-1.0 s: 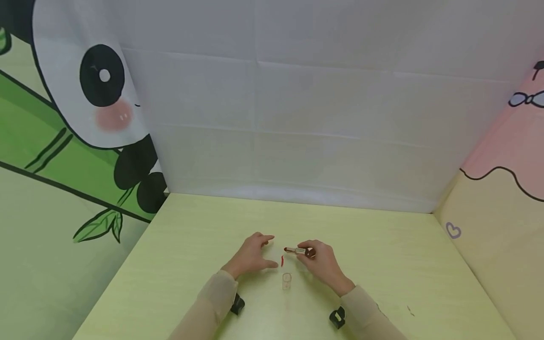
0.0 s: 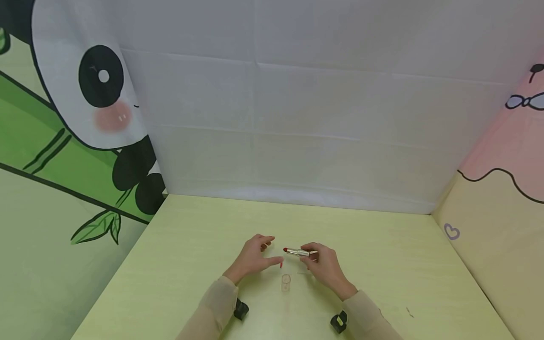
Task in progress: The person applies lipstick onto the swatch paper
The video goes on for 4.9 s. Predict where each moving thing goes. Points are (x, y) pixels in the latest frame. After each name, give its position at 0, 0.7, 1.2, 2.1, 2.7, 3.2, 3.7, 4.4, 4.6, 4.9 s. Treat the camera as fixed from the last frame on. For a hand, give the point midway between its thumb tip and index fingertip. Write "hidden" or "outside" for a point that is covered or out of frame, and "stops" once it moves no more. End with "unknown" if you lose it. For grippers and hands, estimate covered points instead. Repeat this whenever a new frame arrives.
left hand: (272, 247) (276, 253) (281, 252) (284, 249) stops

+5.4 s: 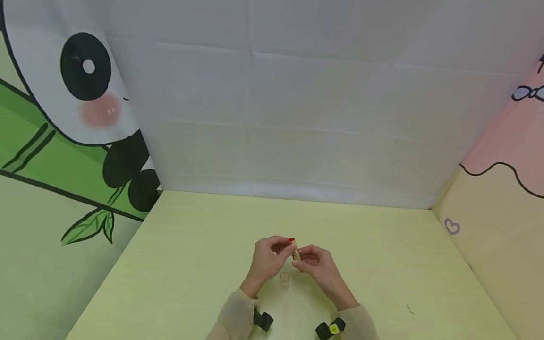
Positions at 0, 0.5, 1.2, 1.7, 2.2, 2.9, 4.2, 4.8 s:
red lipstick in metallic tube: (295, 253) (295, 254) (294, 251) (301, 244) (307, 242) (308, 242) (302, 250) (301, 252)
clear plastic lipstick cap: (285, 280) (285, 280) (285, 280) (285, 280) (285, 280) (284, 280) (280, 269) (282, 258)
left hand: (286, 244) (286, 245) (285, 243) (283, 242) (281, 254) (279, 281) (276, 268) (276, 261)
right hand: (286, 256) (286, 259) (285, 256) (294, 247) (300, 245) (301, 244) (296, 250) (296, 251)

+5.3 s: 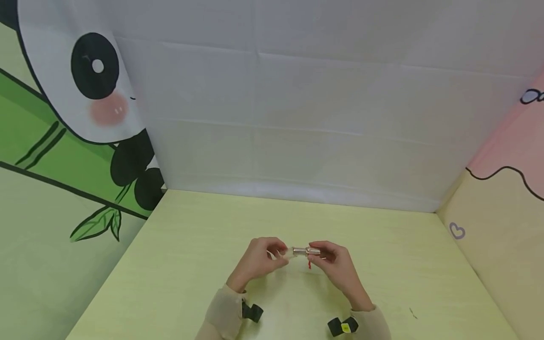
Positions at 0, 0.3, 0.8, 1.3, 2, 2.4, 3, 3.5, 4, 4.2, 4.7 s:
red lipstick in metallic tube: (307, 251) (306, 253) (304, 253) (303, 253) (305, 249) (303, 255) (300, 261) (305, 260) (306, 266) (305, 268) (302, 274)
clear plastic lipstick cap: (287, 254) (289, 254) (292, 255) (292, 255) (295, 250) (294, 253) (292, 255) (301, 255) (303, 261) (303, 263) (300, 269)
left hand: (280, 255) (280, 254) (285, 255) (286, 255) (290, 251) (288, 252) (290, 252) (298, 255) (298, 262) (298, 264) (295, 271)
right hand: (300, 250) (301, 251) (300, 251) (299, 250) (301, 248) (297, 255) (289, 262) (291, 262) (292, 269) (293, 271) (289, 276)

